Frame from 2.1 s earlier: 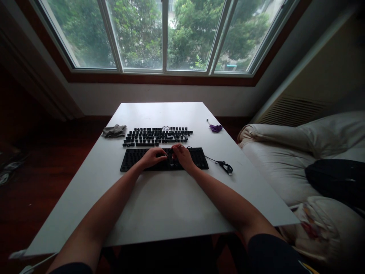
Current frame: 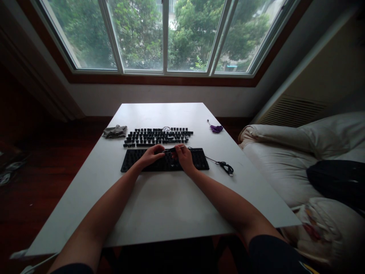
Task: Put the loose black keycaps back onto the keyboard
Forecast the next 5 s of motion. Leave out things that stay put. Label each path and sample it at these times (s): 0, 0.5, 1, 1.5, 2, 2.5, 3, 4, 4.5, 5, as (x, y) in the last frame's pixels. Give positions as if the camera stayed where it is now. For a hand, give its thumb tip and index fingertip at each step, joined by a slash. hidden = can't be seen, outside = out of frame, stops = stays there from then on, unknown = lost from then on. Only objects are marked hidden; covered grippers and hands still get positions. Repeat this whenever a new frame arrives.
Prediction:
left hand: (165, 154)/(165, 151) (166, 154)/(166, 151) (164, 150)/(166, 151) stops

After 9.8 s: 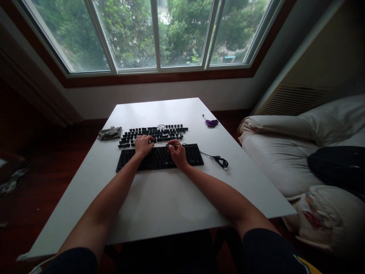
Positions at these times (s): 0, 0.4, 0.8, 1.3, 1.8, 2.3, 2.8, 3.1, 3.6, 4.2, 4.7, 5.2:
left hand: (153, 143)/(153, 141) (156, 144)/(156, 142) (155, 144)/(156, 142) (152, 144)/(156, 141) (158, 143)/(159, 142) (152, 142)/(155, 142) (153, 144)/(155, 143) (156, 144)/(156, 142) (154, 142)/(156, 141) (159, 159)/(158, 150) (161, 164)/(157, 151) (159, 161)/(157, 151)

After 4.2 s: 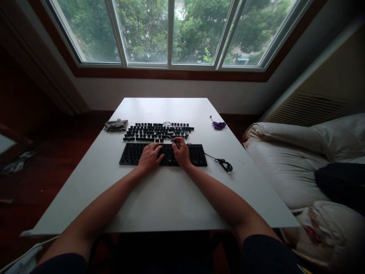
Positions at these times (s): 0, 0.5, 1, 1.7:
wire keycap puller: (174, 141) (176, 142) (178, 148) (170, 140)

